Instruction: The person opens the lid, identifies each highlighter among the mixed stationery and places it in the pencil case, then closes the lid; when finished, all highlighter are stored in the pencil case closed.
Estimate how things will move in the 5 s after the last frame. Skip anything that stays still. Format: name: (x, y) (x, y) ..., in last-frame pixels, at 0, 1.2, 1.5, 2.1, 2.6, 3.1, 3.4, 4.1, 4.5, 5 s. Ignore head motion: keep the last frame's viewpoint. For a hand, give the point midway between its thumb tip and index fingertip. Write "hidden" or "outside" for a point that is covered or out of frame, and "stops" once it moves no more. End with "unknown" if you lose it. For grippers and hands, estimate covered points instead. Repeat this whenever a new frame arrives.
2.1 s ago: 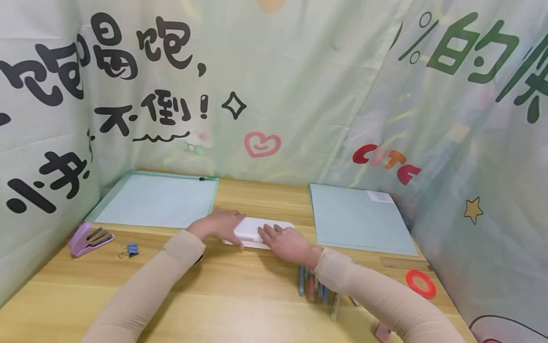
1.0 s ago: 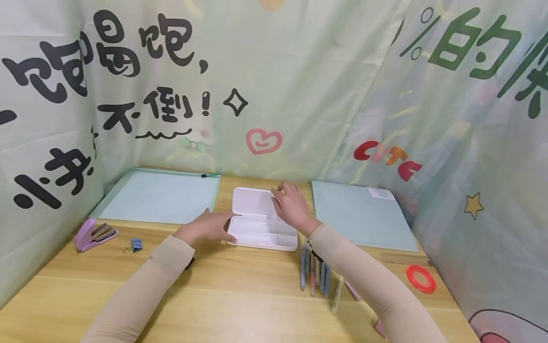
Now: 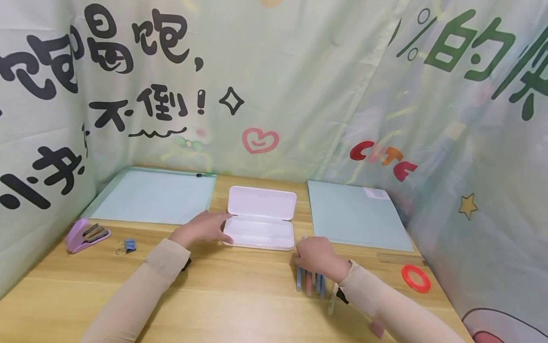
light blue highlighter: (299, 274) (269, 220) (258, 220) (255, 228) (262, 229) stops
gray-green highlighter: (304, 272) (304, 272) (304, 272) (304, 272) (304, 272) (304, 272) (303, 261) (299, 231) (276, 218) (257, 223)
right hand: (303, 261) (280, 224) (266, 223) (266, 229) (282, 224) (311, 245) (310, 254) (309, 243) (286, 222) (270, 220)

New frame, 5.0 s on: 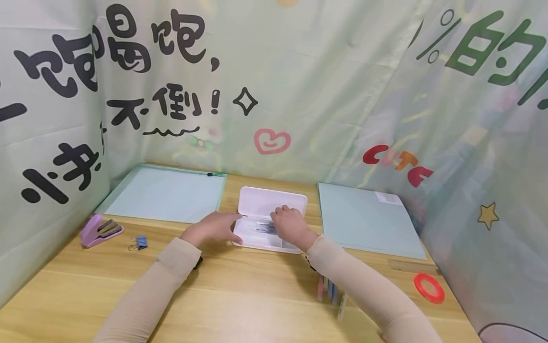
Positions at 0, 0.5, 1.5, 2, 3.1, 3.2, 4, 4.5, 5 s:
gray-green highlighter: (269, 225) (269, 228) (279, 230) stops
pink highlighter: (320, 287) (320, 287) (320, 287) (320, 283) (300, 223) (292, 220) (270, 225) (271, 226) (278, 226)
right hand: (281, 222) (282, 227) (329, 255) (325, 267) (305, 225) (295, 219) (274, 224) (277, 227) (295, 233)

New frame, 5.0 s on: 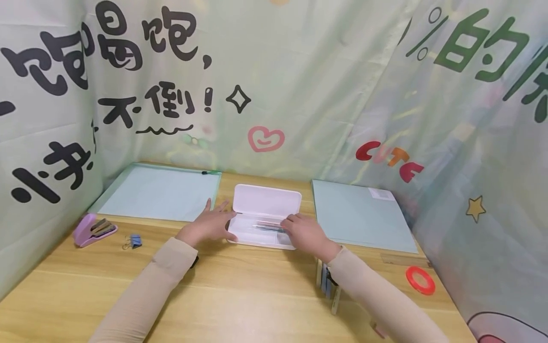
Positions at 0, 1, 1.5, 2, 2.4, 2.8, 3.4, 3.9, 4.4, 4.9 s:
pale orange highlighter: (319, 274) (317, 264) (298, 237) (272, 223) stops
periwinkle blue highlighter: (324, 279) (324, 279) (324, 279) (324, 279) (324, 279) (324, 279) (324, 279) (324, 279) (329, 280) (314, 269)
right hand: (289, 229) (322, 260) (304, 239) (280, 226) (279, 224) (296, 232) (324, 263) (334, 264) (335, 271) (321, 268)

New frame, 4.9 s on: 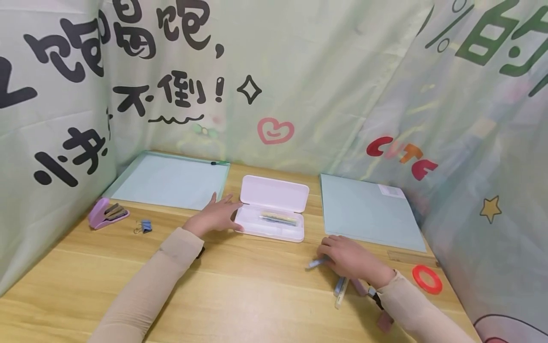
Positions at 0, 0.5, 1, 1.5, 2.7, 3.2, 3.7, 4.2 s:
periwinkle blue highlighter: (320, 262) (283, 221) (269, 218) (272, 219) (277, 221) stops
blue highlighter: (339, 284) (339, 284) (339, 284) (339, 284) (339, 284) (340, 280) (329, 263) (285, 220)
right hand: (327, 262) (302, 224) (279, 218) (284, 222) (347, 268) (351, 276) (335, 263) (300, 222)

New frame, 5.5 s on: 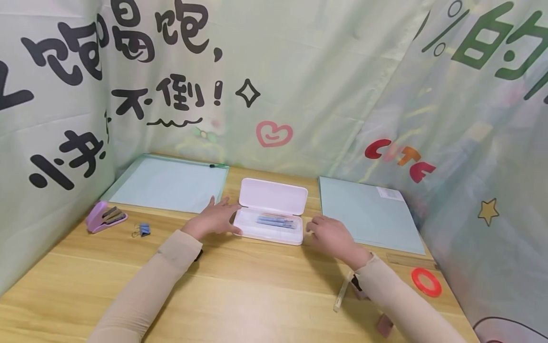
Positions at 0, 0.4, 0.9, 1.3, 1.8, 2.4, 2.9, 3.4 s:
pale yellow highlighter: (342, 292) (342, 292) (340, 287) (329, 284) (326, 284) (301, 227) (262, 212) (265, 215)
right hand: (316, 233) (345, 250) (355, 264) (340, 259) (331, 264) (312, 230) (268, 212) (273, 211)

